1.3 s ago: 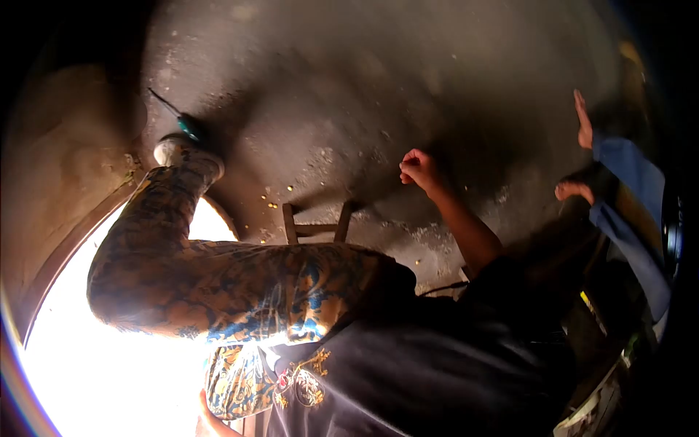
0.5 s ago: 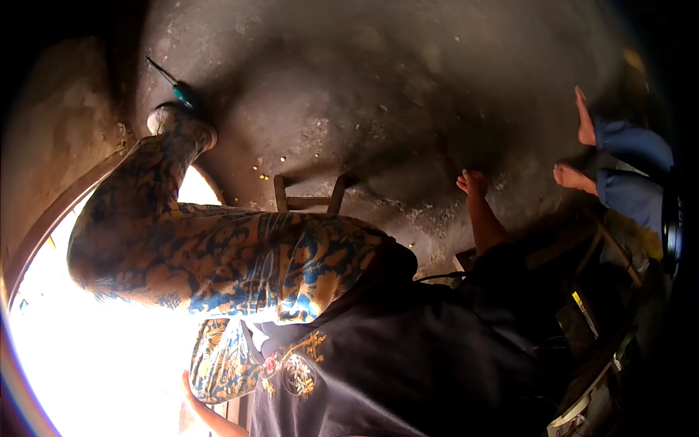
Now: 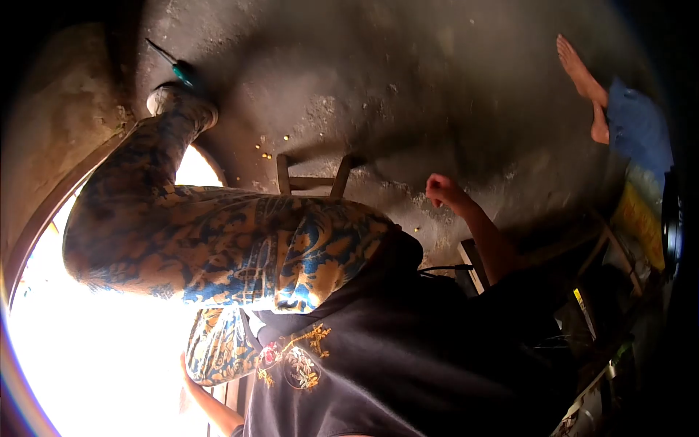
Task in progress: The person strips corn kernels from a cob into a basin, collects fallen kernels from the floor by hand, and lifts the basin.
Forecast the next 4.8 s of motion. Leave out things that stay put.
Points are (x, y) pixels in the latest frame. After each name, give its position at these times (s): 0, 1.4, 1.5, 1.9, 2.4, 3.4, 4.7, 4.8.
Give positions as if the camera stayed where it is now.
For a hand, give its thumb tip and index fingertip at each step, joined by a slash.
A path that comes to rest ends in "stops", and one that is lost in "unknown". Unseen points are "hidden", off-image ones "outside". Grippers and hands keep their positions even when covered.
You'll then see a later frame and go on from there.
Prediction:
right hand: (426, 194)/(429, 192) (412, 232)/(411, 231) (410, 229)/(410, 229) (408, 220)/(403, 221) (399, 230)/(399, 234) (398, 184)/(398, 196) (77, 194)/(75, 177) (75, 221)/(73, 204)

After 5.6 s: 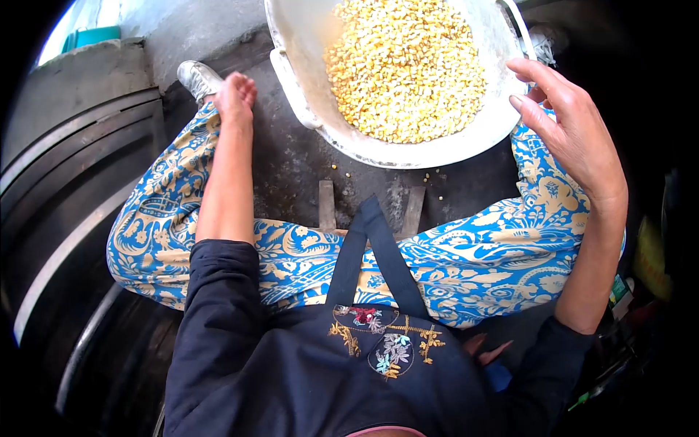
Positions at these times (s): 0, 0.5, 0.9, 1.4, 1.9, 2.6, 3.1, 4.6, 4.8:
white plastic basin of corn kernels: (400, 66) (404, 52) (395, 48) (343, 27) (343, 52) stops
left hand: (239, 75)/(239, 75) (307, 55)/(283, 54) (297, 63)/(293, 58) (224, 43)/(222, 42) (173, 56)/(161, 50) (69, 214)/(73, 199) (71, 211)/(77, 196) (71, 232)/(73, 212) (70, 237)/(73, 214)
right hand: (520, 98)/(514, 68) (535, 65)/(542, 56) (512, 62)/(513, 57) (471, 54)/(467, 42) (462, 73)/(463, 67) (529, 34)/(528, 36) (575, 39)/(572, 29) (446, 111)/(446, 120) (441, 169)/(448, 165)

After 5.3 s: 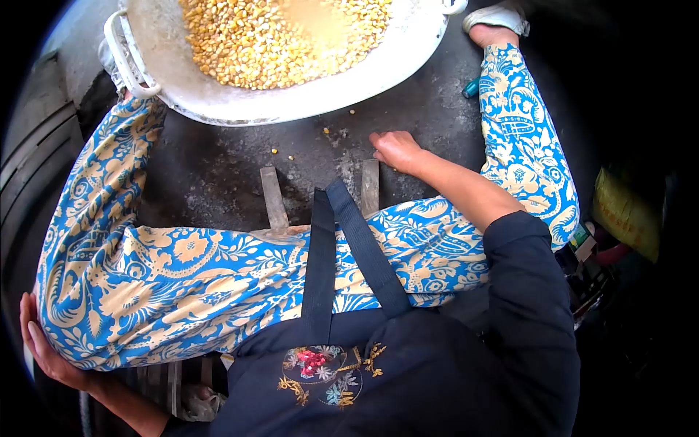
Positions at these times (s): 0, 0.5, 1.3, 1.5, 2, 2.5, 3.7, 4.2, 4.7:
left hand: (46, 324)/(23, 310) (34, 330)/(24, 298) (37, 329)/(27, 298) (35, 332)/(25, 299) (39, 326)/(23, 303) (36, 324)/(22, 301) (43, 331)/(31, 304) (35, 332)/(28, 299) (32, 328)/(27, 294)
right hand: (379, 155)/(379, 142) (387, 149)/(383, 146) (393, 168)/(393, 167) (357, 92)/(346, 84) (393, 139)/(393, 131) (393, 141)/(389, 139) (338, 109)/(327, 96) (326, 137)/(322, 128) (328, 129)/(324, 124)

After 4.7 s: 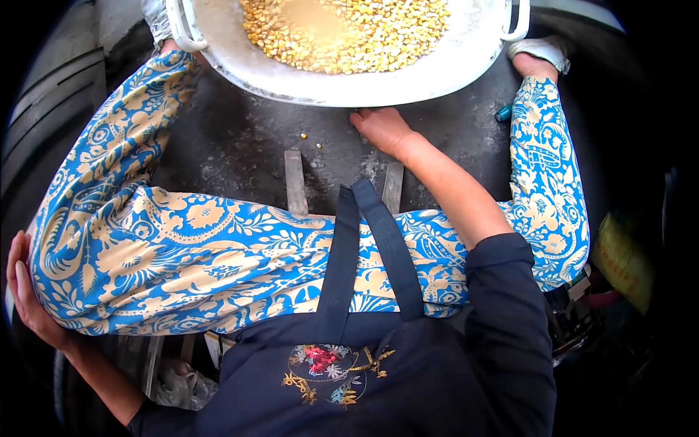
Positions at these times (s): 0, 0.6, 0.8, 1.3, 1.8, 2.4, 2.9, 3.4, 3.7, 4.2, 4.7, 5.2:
left hand: (17, 275)/(19, 237) (17, 273)/(16, 238) (18, 273)/(16, 238) (19, 271)/(17, 235) (19, 275)/(20, 237) (24, 275)/(28, 243) (24, 273)/(27, 241) (22, 271)/(23, 237) (21, 273)/(22, 239) (14, 275)/(19, 242) (17, 273)/(19, 241) (25, 281)/(25, 266)
right hand: (362, 125)/(359, 119) (358, 126)/(357, 124) (357, 127)/(355, 123) (336, 153)/(339, 147) (310, 152)/(311, 147) (314, 134)/(311, 130) (320, 148)/(320, 147) (375, 83)/(373, 66) (446, 155)/(451, 151) (413, 175)/(421, 175) (436, 153)/(440, 163) (486, 140)/(472, 151)

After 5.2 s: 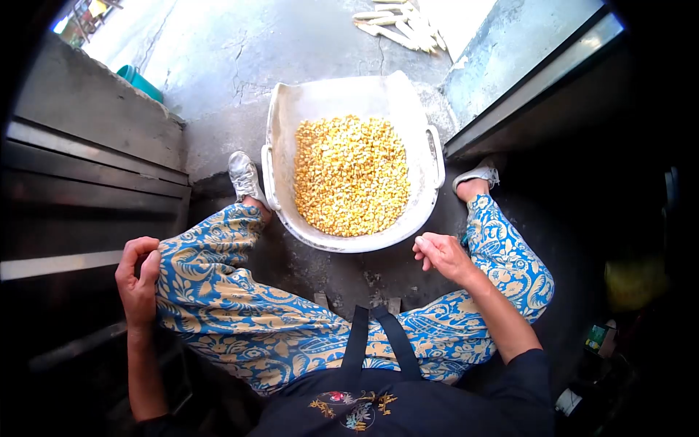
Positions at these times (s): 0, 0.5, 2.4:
white plastic basin of corn kernels: (351, 166) (351, 166) (363, 97)
left hand: (153, 256)/(156, 251) (165, 256)/(160, 252) (233, 127)/(238, 141)
right hand: (418, 241)/(419, 252) (457, 194)/(449, 180) (490, 145)/(480, 145)

